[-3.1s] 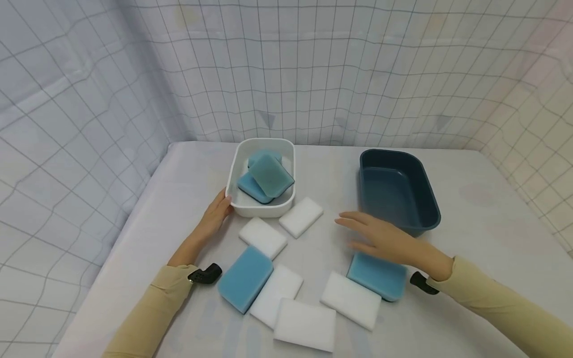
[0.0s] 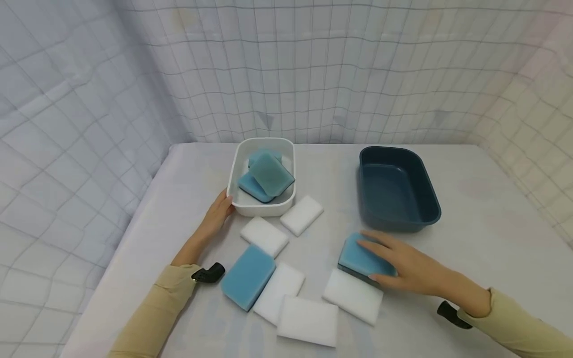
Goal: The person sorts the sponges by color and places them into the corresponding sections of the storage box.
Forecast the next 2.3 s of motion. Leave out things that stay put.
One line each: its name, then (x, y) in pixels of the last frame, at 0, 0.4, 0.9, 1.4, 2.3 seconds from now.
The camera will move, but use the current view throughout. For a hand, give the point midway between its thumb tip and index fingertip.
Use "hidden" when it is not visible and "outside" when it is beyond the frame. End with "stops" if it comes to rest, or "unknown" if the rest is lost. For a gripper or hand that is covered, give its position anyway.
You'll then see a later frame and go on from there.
blue sponge: (367, 261) (356, 248) (341, 232) (327, 222) (300, 203)
right hand: (355, 261) (344, 248) (330, 234) (316, 224) (289, 206)

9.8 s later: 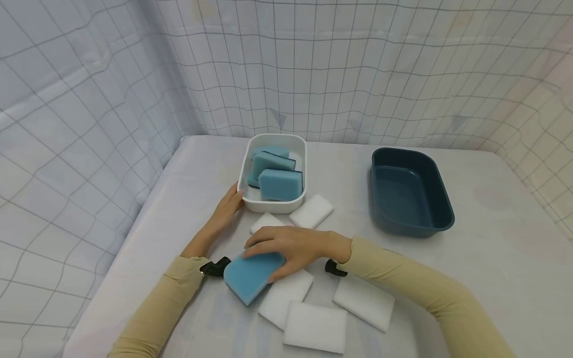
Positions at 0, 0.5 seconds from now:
blue sponge: (253, 272) (251, 261)
right hand: (247, 269) (246, 257)

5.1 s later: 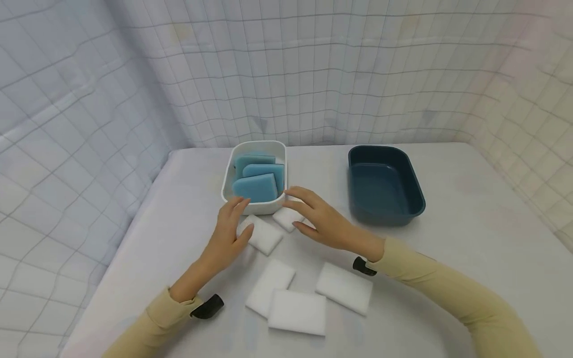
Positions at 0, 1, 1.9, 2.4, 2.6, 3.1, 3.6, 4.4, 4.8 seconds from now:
white sponge: (261, 235) (261, 235) (261, 235) (261, 233) (261, 233) (260, 236) (265, 235) (283, 230) (302, 226)
left hand: (243, 212) (254, 228) (253, 232) (250, 232) (250, 231) (249, 235) (253, 233) (274, 230) (292, 225)
right hand: (280, 213) (374, 178) (421, 187) unknown

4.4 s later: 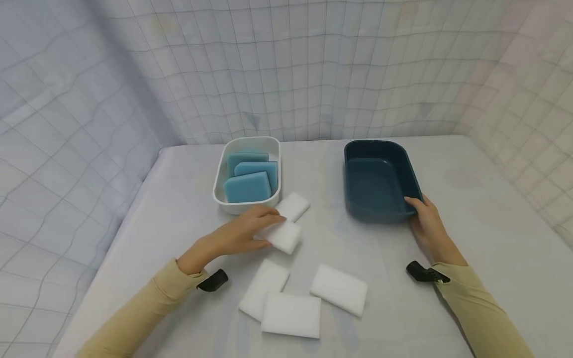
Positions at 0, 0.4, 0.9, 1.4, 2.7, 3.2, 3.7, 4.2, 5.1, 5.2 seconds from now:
white sponge: (279, 234) (298, 229) (323, 221) (343, 213) (378, 202) stops
left hand: (269, 233) (288, 228) (309, 220) (327, 212) (359, 194) (353, 196) (343, 196) (332, 192) (305, 188) (303, 189)

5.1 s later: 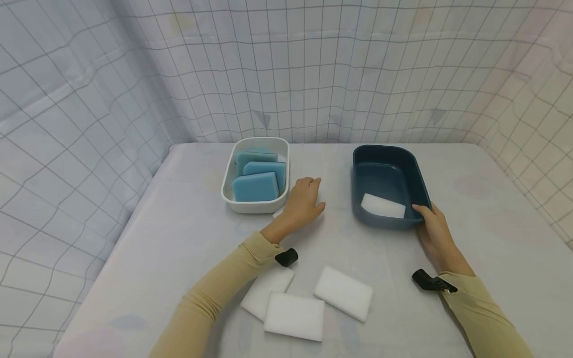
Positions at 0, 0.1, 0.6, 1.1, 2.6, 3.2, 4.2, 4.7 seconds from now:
white sponge: (280, 213) (280, 213) (289, 212) (297, 211) (313, 209) (330, 211) (346, 203) (350, 197)
left hand: (312, 190) (310, 191) (303, 201) (300, 209) (316, 208) (325, 206) (350, 195) (358, 193)

